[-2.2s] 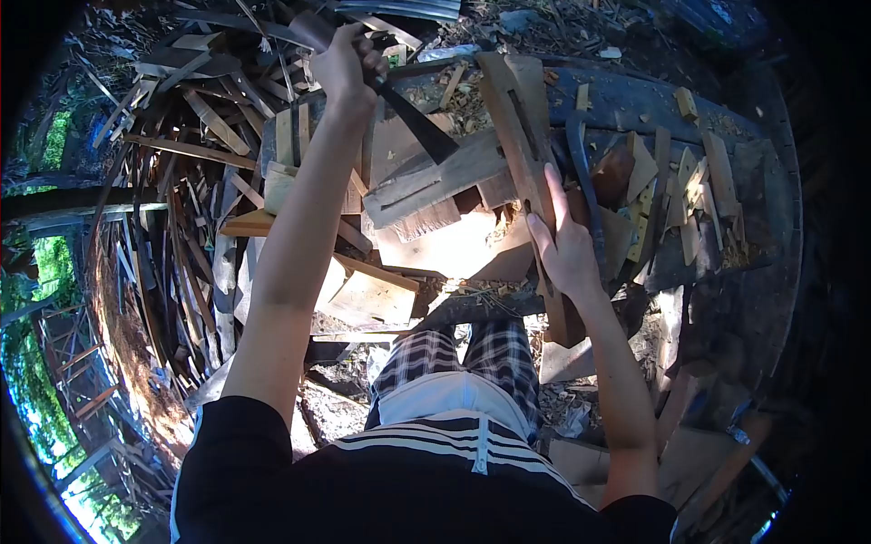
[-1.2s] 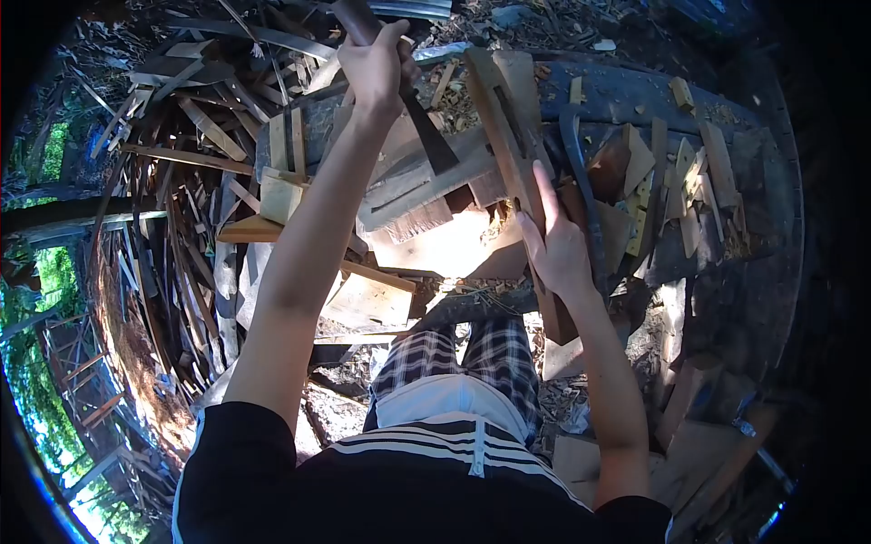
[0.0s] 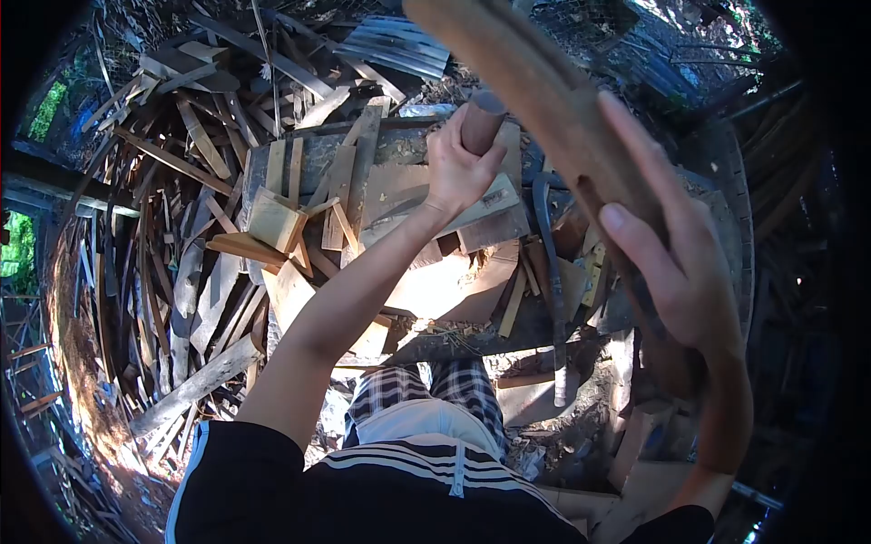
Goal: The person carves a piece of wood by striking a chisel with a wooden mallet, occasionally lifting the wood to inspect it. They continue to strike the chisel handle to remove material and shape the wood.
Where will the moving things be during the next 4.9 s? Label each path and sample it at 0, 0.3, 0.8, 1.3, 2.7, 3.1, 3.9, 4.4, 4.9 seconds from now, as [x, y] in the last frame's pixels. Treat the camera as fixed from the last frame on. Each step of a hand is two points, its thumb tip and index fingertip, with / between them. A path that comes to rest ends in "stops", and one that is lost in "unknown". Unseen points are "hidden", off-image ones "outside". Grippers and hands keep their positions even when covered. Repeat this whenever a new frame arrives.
chisel with wooden handle: [475, 136] [474, 131] [430, 142] [368, 152] [445, 137] [441, 140] [446, 140] [461, 127] [489, 131]
long slotted wooden beam mallet: [610, 170] [594, 176] [544, 206] [511, 230] [514, 233] [515, 231] [514, 232] [615, 152] [620, 156]
left hand: [504, 138]/[488, 106] [506, 129]/[490, 98] [448, 98]/[435, 102] [342, 109]/[343, 112] [457, 77]/[450, 94] [446, 78]/[442, 92] [456, 82]/[450, 88] [485, 99]/[470, 102] [515, 129]/[497, 104]
right hand: [619, 213]/[604, 109] [603, 224]/[591, 122] [550, 220]/[560, 174] [515, 257]/[527, 220] [510, 258]/[526, 218] [511, 257]/[529, 216] [509, 260]/[526, 218] [625, 169]/[646, 105] [654, 164]/[651, 68]

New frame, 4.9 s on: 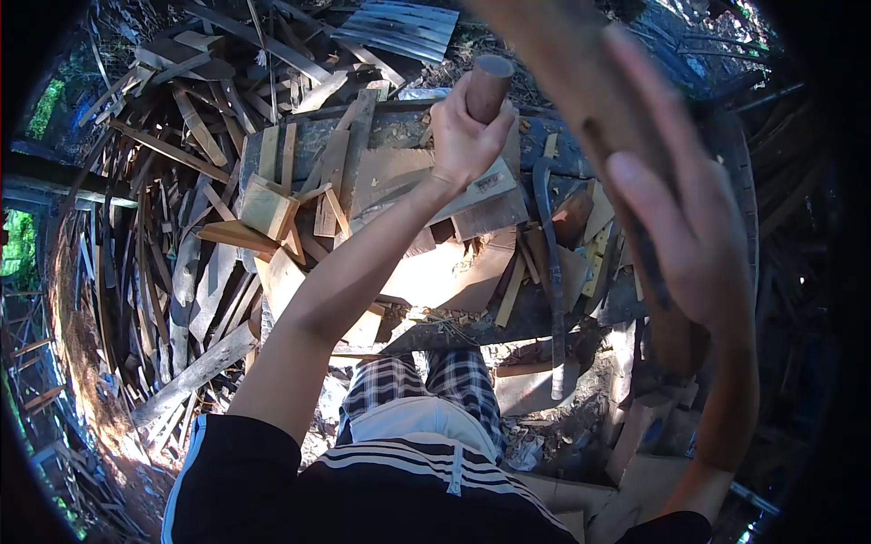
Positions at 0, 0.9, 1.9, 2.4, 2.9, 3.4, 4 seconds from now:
chisel with wooden handle: [480, 112] [425, 127] [427, 123] [440, 115] [467, 104] [480, 110] [426, 122]
long slotted wooden beam mallet: [622, 136] [568, 176] [513, 217] [517, 217] [580, 143] [673, 131] [522, 222]
left hand: [508, 110]/[489, 83] [442, 82]/[424, 91] [432, 66]/[422, 69] [460, 73]/[444, 77] [495, 99]/[477, 83] [505, 111]/[485, 88] [432, 67]/[420, 72]
right hand: [663, 145]/[657, 36] [573, 182]/[584, 124] [514, 237]/[529, 198] [517, 233]/[532, 191] [601, 190]/[581, 104] [694, 177]/[700, 38] [523, 235]/[535, 193]

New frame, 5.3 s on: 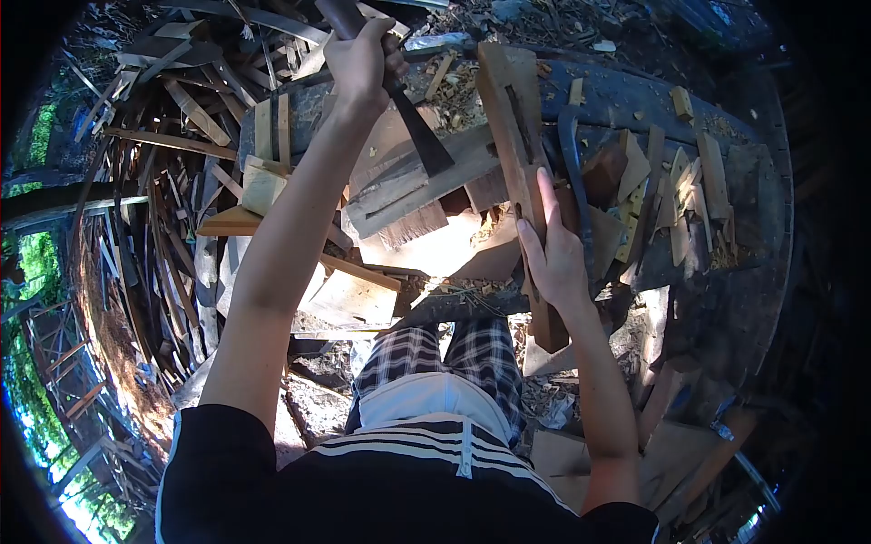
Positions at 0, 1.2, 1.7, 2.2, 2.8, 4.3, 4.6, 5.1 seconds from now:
chisel with wooden handle: [391, 86] [412, 84] [441, 63] [445, 69] [409, 91] [402, 89] [406, 86] [422, 88]
long slotted wooden beam mallet: [527, 193] [526, 197] [567, 146] [778, 138] [539, 204] [513, 203] [513, 203] [530, 208]
left hand: [394, 21]/[380, 29] [428, 28]/[412, 32] [482, 55]/[455, 30] [480, 66]/[455, 37] [431, 31]/[409, 41] [400, 13]/[387, 23] [408, 13]/[394, 23] [449, 29]/[430, 38]

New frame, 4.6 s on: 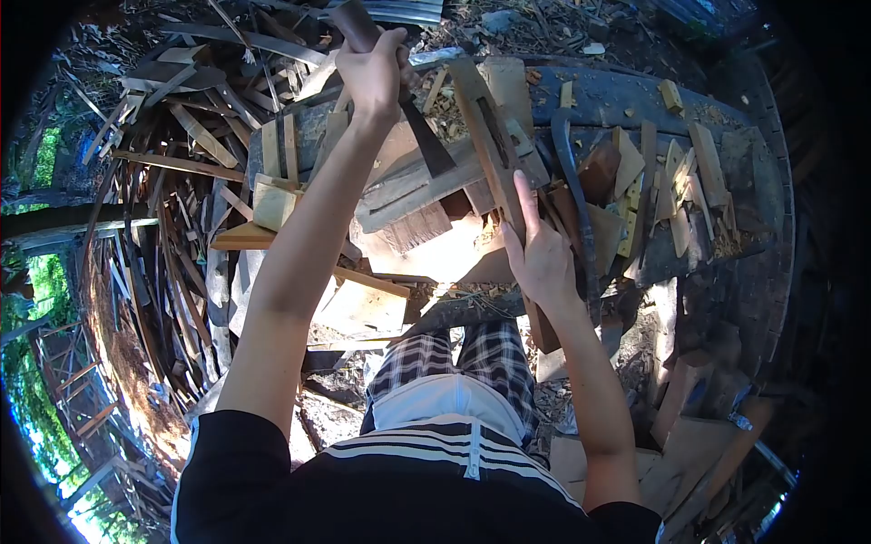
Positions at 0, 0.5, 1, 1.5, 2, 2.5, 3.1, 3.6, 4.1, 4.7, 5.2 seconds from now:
chisel with wooden handle: [403, 98] [417, 98] [443, 96] [447, 90] [409, 90] [388, 103] [399, 101] [403, 97] [404, 96] [434, 92] [445, 104]
long slotted wooden beam mallet: [509, 200] [526, 203] [575, 167] [632, 163] [530, 197] [518, 196] [514, 202] [513, 201] [510, 196] [626, 126] [551, 176]
left hand: [400, 31]/[388, 42] [436, 43]/[420, 52] [486, 81]/[457, 53] [477, 88]/[448, 60] [419, 35]/[401, 41] [375, 49]/[371, 58] [394, 29]/[385, 38] [402, 32]/[394, 41] [413, 42]/[395, 53] [469, 85]/[430, 55] [482, 97]/[451, 64]
right hand: [507, 227]/[525, 172] [520, 219]/[538, 164] [619, 246]/[600, 69] [659, 223]/outside [533, 218]/[543, 162] [521, 225]/[531, 171] [514, 226]/[531, 171] [514, 226]/[531, 171] [510, 225]/[528, 169] [637, 214]/outside [614, 269]/[580, 60]

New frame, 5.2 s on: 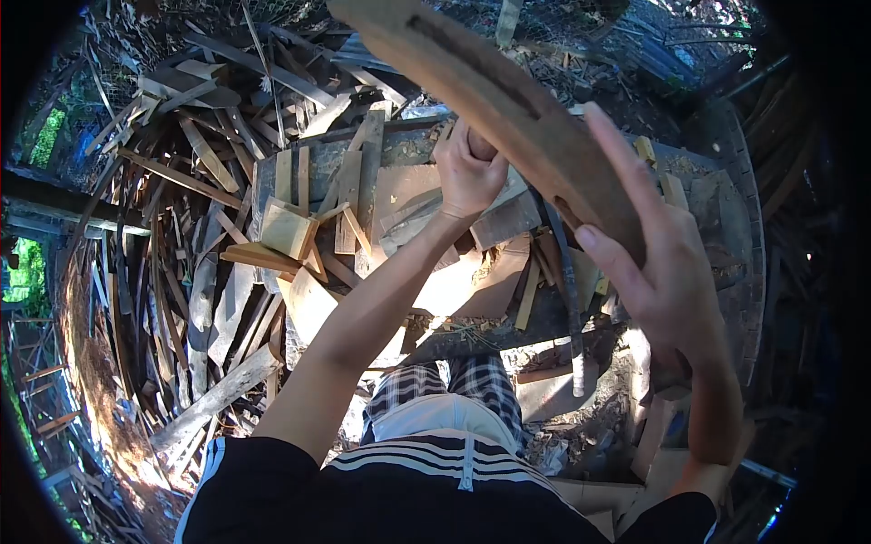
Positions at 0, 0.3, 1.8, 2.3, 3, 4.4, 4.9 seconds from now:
chisel with wooden handle: [480, 147] [493, 158] [406, 141] [421, 145] [458, 140] [455, 147] [447, 127]
long slotted wooden beam mallet: [578, 180] [606, 172] [513, 228] [513, 230] [544, 206] [543, 219] [519, 231]
left hand: [508, 144]/[489, 116] [520, 152]/[501, 132] [401, 86]/[391, 93] [426, 91]/[411, 97] [488, 116]/[463, 109] [478, 110]/[461, 111] [462, 94]/[453, 99]
right hand: [613, 231]/[595, 121] [619, 226]/[599, 137] [510, 254]/[527, 208] [509, 253]/[530, 207] [546, 221]/[564, 175] [550, 232]/[559, 188] [520, 259]/[533, 212]

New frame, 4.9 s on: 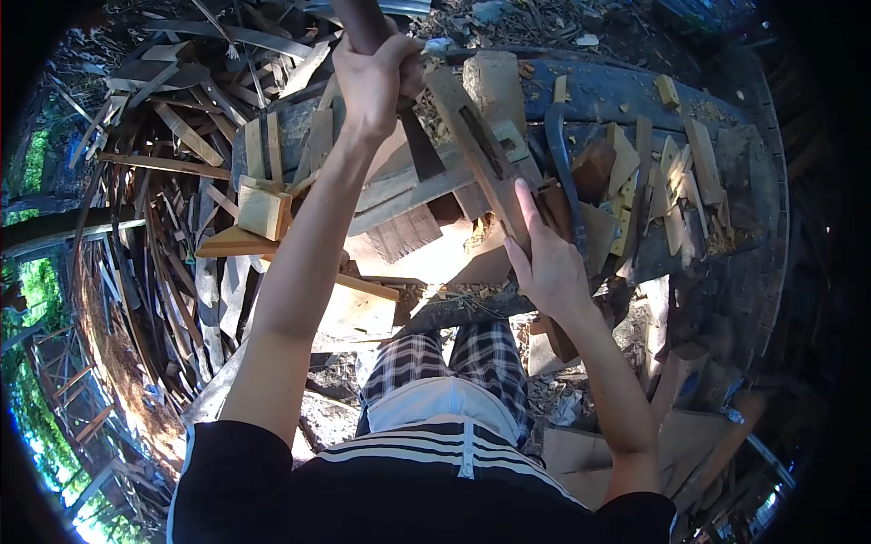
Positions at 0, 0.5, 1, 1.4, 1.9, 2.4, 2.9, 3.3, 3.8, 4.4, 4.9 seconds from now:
chisel with wooden handle: [395, 84] [367, 80] [395, 93] [395, 94] [396, 97] [410, 89] [429, 86] [455, 121] [449, 97] [392, 90] [373, 89]
long slotted wooden beam mallet: [509, 207] [506, 205] [504, 205] [503, 206] [504, 206] [503, 206] [564, 168] [684, 196] [587, 213] [506, 200] [504, 200]
left hand: [411, 37]/[398, 46] [345, 11]/[340, 27] [401, 23]/[385, 30] [405, 28]/[389, 34] [409, 33]/[391, 38] [444, 46]/[423, 58] [468, 74]/[437, 56] [494, 113]/[464, 77] [490, 97]/[463, 75] [395, 29]/[384, 36] [372, 21]/[363, 36]
right hand: [511, 242]/[527, 182] [506, 243]/[529, 185] [502, 243]/[527, 186] [508, 245]/[525, 189] [501, 243]/[525, 187] [499, 241]/[525, 187] [571, 213]/[618, 119] [698, 298]/[755, 54] [598, 299]/[642, 119] [505, 232]/[530, 174] [502, 239]/[529, 180]

